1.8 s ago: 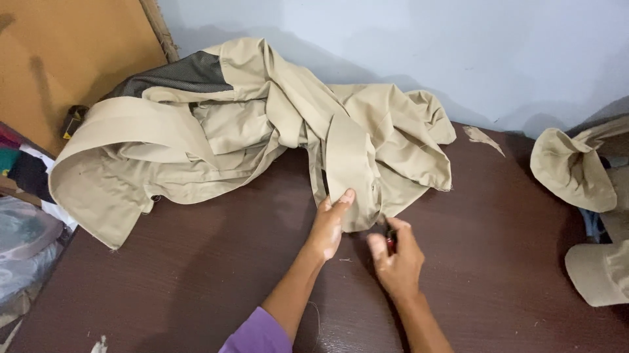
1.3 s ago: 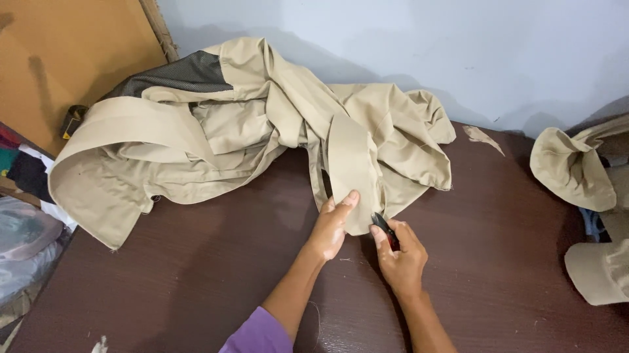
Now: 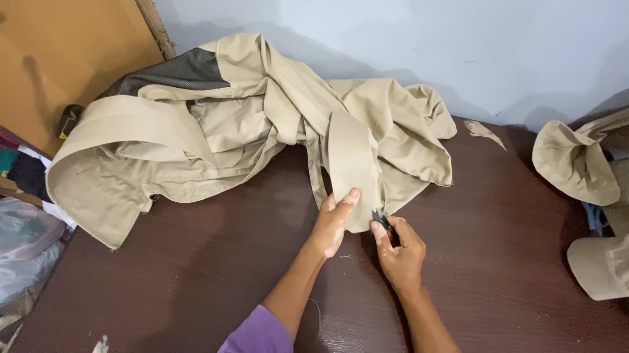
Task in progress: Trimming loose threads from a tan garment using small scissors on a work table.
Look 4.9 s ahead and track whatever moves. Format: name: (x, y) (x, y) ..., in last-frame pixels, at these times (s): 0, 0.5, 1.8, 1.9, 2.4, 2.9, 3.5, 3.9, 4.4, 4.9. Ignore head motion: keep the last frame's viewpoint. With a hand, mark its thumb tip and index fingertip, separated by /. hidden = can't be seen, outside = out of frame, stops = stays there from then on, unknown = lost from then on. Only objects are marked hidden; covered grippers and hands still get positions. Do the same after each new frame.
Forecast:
small black thread snips: (386, 226) (392, 226) (372, 249) (355, 261) (388, 229) (415, 230) (455, 225) (454, 221) (392, 240) (400, 217)
left hand: (357, 192)/(359, 184) (356, 192)/(360, 183) (361, 195)/(364, 196) (360, 196)/(363, 195) (359, 196)/(362, 194) (369, 213)/(382, 213) (347, 189)/(358, 197) (364, 195)/(369, 202) (367, 200)/(364, 204) (375, 219)/(370, 201)
right hand: (374, 224)/(379, 225) (380, 224)/(384, 227) (359, 247)/(357, 251) (351, 260)/(347, 263) (376, 227)/(387, 222) (403, 223)/(415, 207) (432, 215)/(442, 213) (432, 213)/(436, 210) (381, 228)/(383, 220) (395, 219)/(393, 217)

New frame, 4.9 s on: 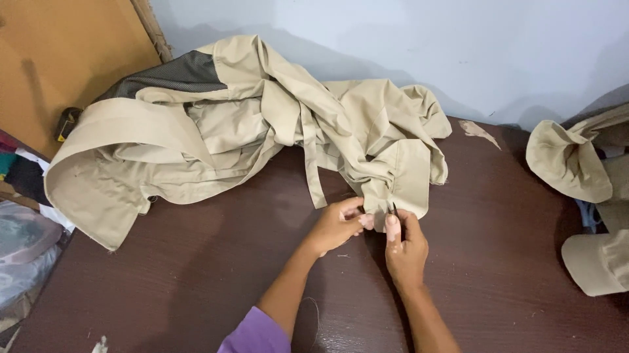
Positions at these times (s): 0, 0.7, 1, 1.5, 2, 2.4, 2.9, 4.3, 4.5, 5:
small black thread snips: (396, 215) (376, 222) (377, 222) (393, 226) (392, 231) (404, 231) (417, 236) (453, 215) (443, 216) (397, 221)
left hand: (371, 217)/(366, 200) (360, 217)/(366, 200) (360, 217)/(368, 200) (360, 220)/(372, 204) (362, 200)/(367, 202) (364, 203)/(362, 193) (354, 213)/(365, 218) (353, 195)/(347, 187) (348, 190)/(340, 189) (356, 211)/(353, 193)
right hand: (391, 217)/(389, 215) (370, 224)/(381, 220) (372, 222)/(381, 219) (370, 224)/(402, 203) (384, 227)/(397, 205) (399, 219)/(402, 210) (411, 219)/(407, 232) (431, 207)/(432, 203) (422, 207)/(424, 202) (392, 216)/(398, 201)

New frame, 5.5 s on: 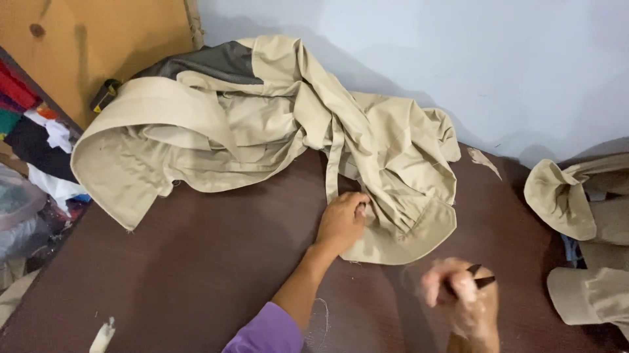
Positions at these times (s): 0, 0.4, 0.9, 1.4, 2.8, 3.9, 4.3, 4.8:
small black thread snips: (474, 279) (449, 247) (421, 257) (446, 240) (449, 251) (428, 248) (415, 235) (466, 261)
left hand: (361, 210)/(368, 201) (361, 199)/(369, 195) (391, 235)/(402, 216) (399, 251)/(404, 229) (370, 216)/(359, 205) (341, 204)/(344, 195) (356, 201)/(353, 198) (349, 200)/(353, 196)
right hand: (444, 253)/(437, 278) (435, 241)/(431, 242) (409, 244)/(393, 250) (422, 234)/(416, 235) (437, 238)/(451, 228) (405, 236)/(413, 225) (397, 224)/(398, 222) (446, 238)/(434, 242)

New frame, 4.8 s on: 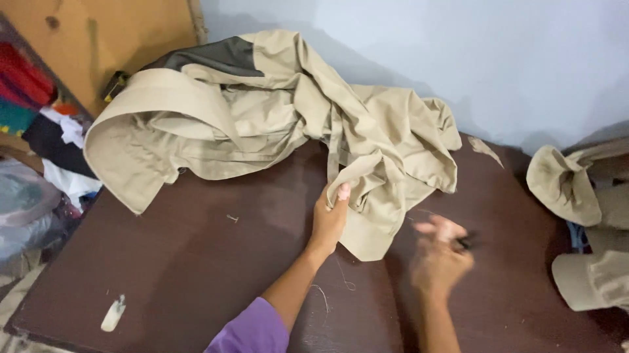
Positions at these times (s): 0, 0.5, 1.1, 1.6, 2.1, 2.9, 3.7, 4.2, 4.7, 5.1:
small black thread snips: (462, 242) (373, 215) (359, 217) (397, 214) (403, 204) hidden (405, 184) (390, 210) (378, 205) (374, 207)
left hand: (346, 185)/(351, 182) (334, 180)/(343, 203) (339, 177)/(352, 184) (341, 183)/(348, 188) (350, 192)/(362, 202) (346, 189)/(354, 199) (356, 200)/(357, 184) (361, 204)/(369, 195) (348, 193)/(353, 183) (354, 199)/(360, 188)
right hand: (442, 221)/(431, 225) (359, 207)/(357, 200) (349, 215)/(346, 203) (369, 213)/(369, 211) (377, 199)/(378, 200) (385, 175)/(413, 154) (386, 188)/(392, 174) (378, 198)/(374, 202) (372, 206)/(371, 207) (366, 207)/(368, 207)

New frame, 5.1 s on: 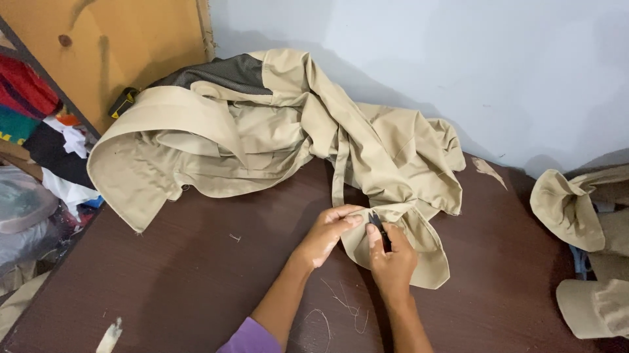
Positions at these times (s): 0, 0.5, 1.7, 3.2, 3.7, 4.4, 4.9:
small black thread snips: (379, 228) (380, 230) (360, 261) (393, 243) (378, 241) (390, 245) (392, 247)
left hand: (359, 220)/(365, 208) (358, 221)/(365, 207) (364, 225)/(370, 207) (370, 234)/(377, 216) (362, 237)/(374, 209) (361, 232)/(373, 216) (370, 237)/(378, 223)
right hand: (372, 229)/(373, 228) (370, 229)/(372, 230) (361, 252)/(352, 255) (378, 227)/(383, 221) (370, 231)/(367, 225) (380, 226)/(382, 223) (382, 233)/(383, 234)

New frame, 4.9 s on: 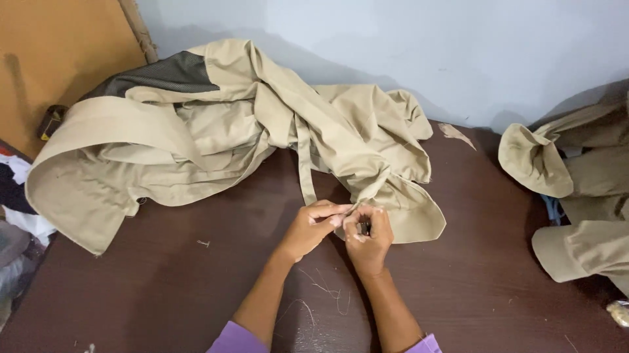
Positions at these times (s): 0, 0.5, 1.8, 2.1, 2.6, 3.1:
small black thread snips: (365, 227) (356, 212) (353, 211) (353, 211) (352, 210) (361, 213)
left hand: (342, 221)/(348, 205) (323, 200)/(326, 188) (331, 206)/(334, 194) (330, 206)/(333, 195) (329, 207)/(332, 195) (346, 222)/(352, 208)
right hand: (354, 214)/(354, 215) (345, 206)/(353, 201) (339, 208)/(346, 206) (340, 209)/(346, 206) (339, 206)/(344, 206) (343, 203)/(354, 206)

